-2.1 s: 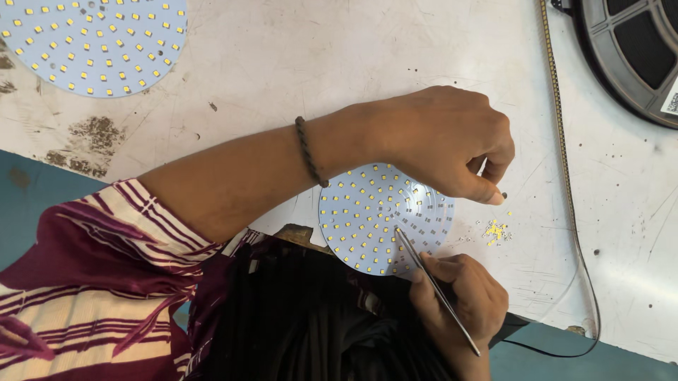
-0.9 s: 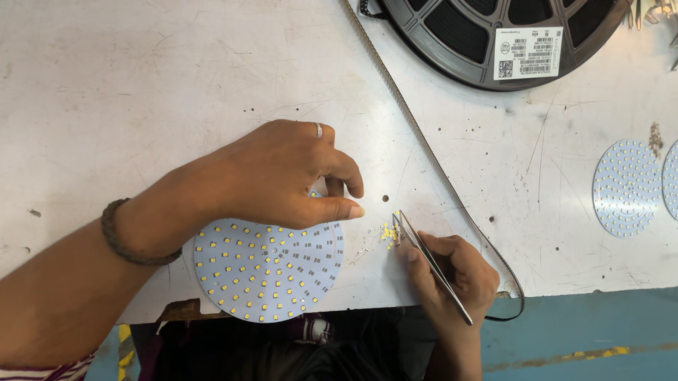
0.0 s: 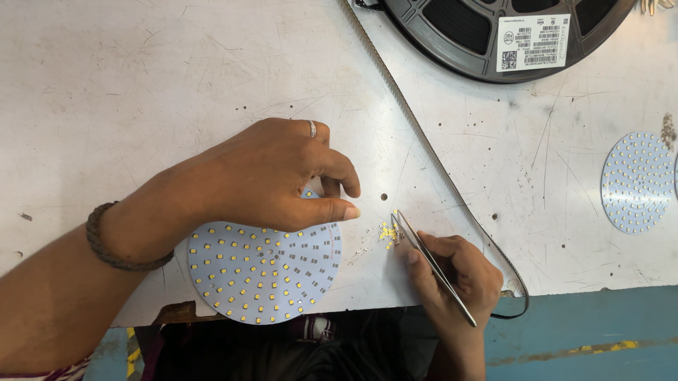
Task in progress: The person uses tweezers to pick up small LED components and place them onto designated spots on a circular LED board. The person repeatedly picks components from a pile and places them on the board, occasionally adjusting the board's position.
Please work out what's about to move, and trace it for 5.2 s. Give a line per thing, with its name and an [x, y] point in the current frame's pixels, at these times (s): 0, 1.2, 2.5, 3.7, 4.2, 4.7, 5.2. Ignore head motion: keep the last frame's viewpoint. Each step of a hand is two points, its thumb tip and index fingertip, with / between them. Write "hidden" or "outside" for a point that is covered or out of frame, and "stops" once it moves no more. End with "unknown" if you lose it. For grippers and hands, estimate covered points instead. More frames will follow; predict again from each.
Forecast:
metal tweezers: [435, 269] [531, 257] [351, 277] [448, 288] [449, 287] [359, 297] [403, 299]
left hand: [351, 218]/[347, 196] [360, 207]/[359, 186] [349, 206]/[327, 214] [348, 214]/[350, 210] [348, 218]/[352, 210] [342, 218]/[350, 211] [343, 222]/[353, 216]
right hand: [413, 246]/[427, 242] [543, 263]/[525, 270] [328, 277]/[330, 259] [418, 271]/[435, 269] [419, 271]/[433, 269] [333, 291]/[343, 281] [374, 290]/[387, 281]

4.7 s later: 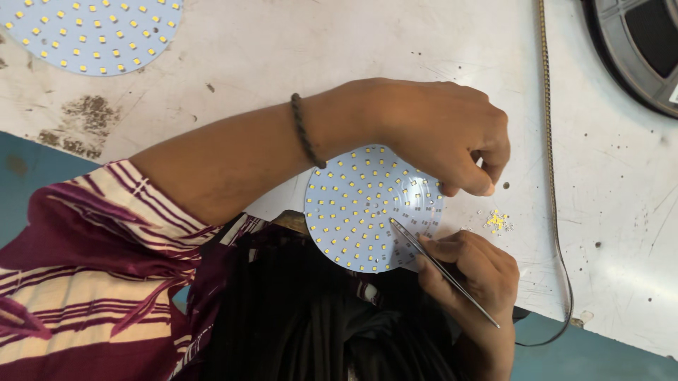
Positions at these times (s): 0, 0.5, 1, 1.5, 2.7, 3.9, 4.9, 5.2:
metal tweezers: [445, 273] [482, 293] [528, 306] [521, 297] [536, 294] [487, 288] [415, 316] [412, 321]
left hand: [477, 190]/[474, 189] [470, 195]/[470, 196] [473, 197]/[474, 192] [463, 196]/[468, 190] [459, 194]/[467, 190] [454, 195]/[468, 192] [459, 180]/[469, 179] [453, 187]/[470, 181]
right hand: [419, 259]/[434, 253] [454, 274]/[471, 271] [505, 276]/[518, 283] [499, 268]/[513, 276] [525, 264]/[533, 267] [472, 255]/[486, 262] [398, 285]/[413, 290] [400, 291]/[415, 293]

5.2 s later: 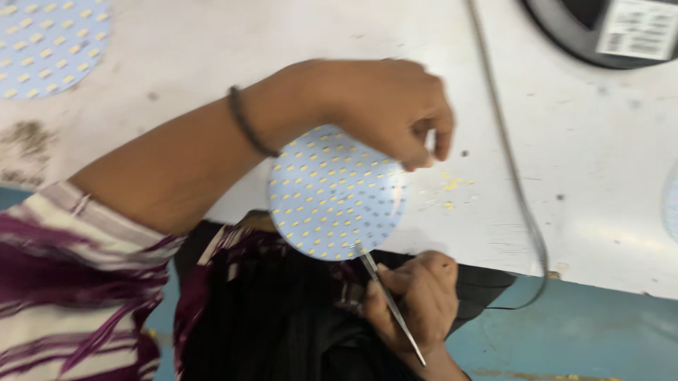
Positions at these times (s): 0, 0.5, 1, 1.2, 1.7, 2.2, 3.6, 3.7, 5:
metal tweezers: [391, 304] [488, 277] [483, 275] [476, 270] [476, 272] [428, 297] [463, 280] stops
right hand: [377, 275]/[392, 276] [474, 248]/[484, 253] [467, 246]/[479, 252] [459, 241]/[475, 247] [461, 240]/[475, 247] [407, 270]/[422, 273] [448, 254]/[463, 261] stops

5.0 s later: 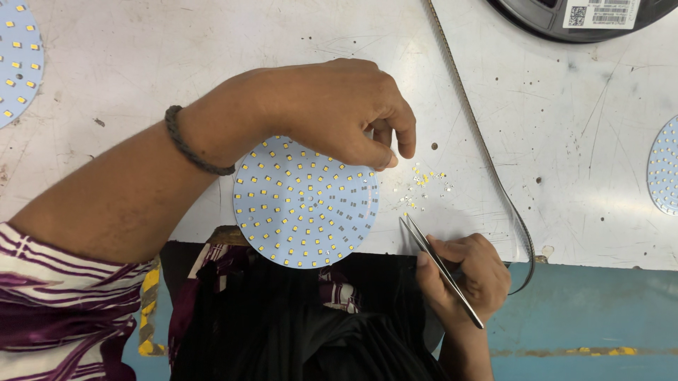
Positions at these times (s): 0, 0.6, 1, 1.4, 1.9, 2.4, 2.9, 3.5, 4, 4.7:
metal tweezers: [443, 272] [415, 283] [416, 287] [454, 265] [452, 270] [453, 273] [446, 282] [392, 296] [429, 297] [466, 253]
right hand: [425, 245]/[440, 251] [386, 266]/[402, 259] [394, 266]/[411, 263] [430, 241]/[449, 248] [424, 253]/[443, 249] [422, 254]/[442, 250] [415, 259]/[431, 260] [368, 270]/[388, 272] [400, 258]/[415, 261] [442, 227]/[454, 231]

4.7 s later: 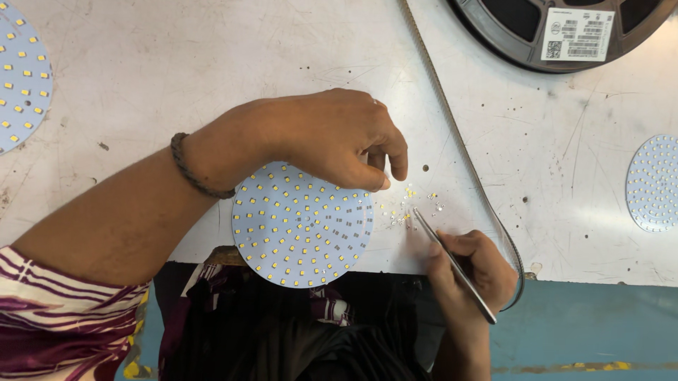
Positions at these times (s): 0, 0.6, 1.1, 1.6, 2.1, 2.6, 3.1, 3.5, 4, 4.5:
metal tweezers: [454, 266] [436, 265] [435, 264] [436, 265] [387, 294] [426, 294] [432, 259] [422, 283] [422, 279] [469, 263]
right hand: [431, 241]/[442, 245] [412, 244]/[430, 247] [415, 243]/[433, 246] [414, 243]/[429, 248] [361, 274]/[376, 271] [390, 260]/[402, 258] [409, 239]/[422, 236] [392, 265]/[408, 264] [390, 267]/[405, 262] [440, 245]/[453, 243]

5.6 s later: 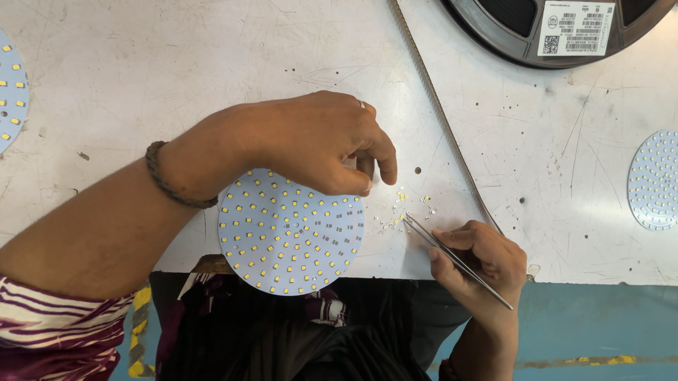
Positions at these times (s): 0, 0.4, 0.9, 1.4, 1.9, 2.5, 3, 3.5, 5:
metal tweezers: [459, 262] [458, 261] [457, 262] [464, 261] [419, 262] [434, 262] [410, 271] [408, 276] [394, 271]
left hand: [355, 182]/[380, 178] [355, 180]/[379, 179] [354, 182]/[380, 176] [358, 184]/[382, 174] [359, 172]/[375, 166] [365, 176]/[394, 167] [354, 172]/[385, 166] [358, 173]/[387, 168] [355, 181]/[387, 177]
right hand: [431, 245]/[447, 247] [430, 243]/[446, 246] [426, 249]/[441, 244] [431, 249]/[438, 240] [400, 261]/[406, 256] [404, 249]/[413, 245] [378, 257]/[392, 251] [385, 262]/[399, 256] [371, 257]/[385, 252]

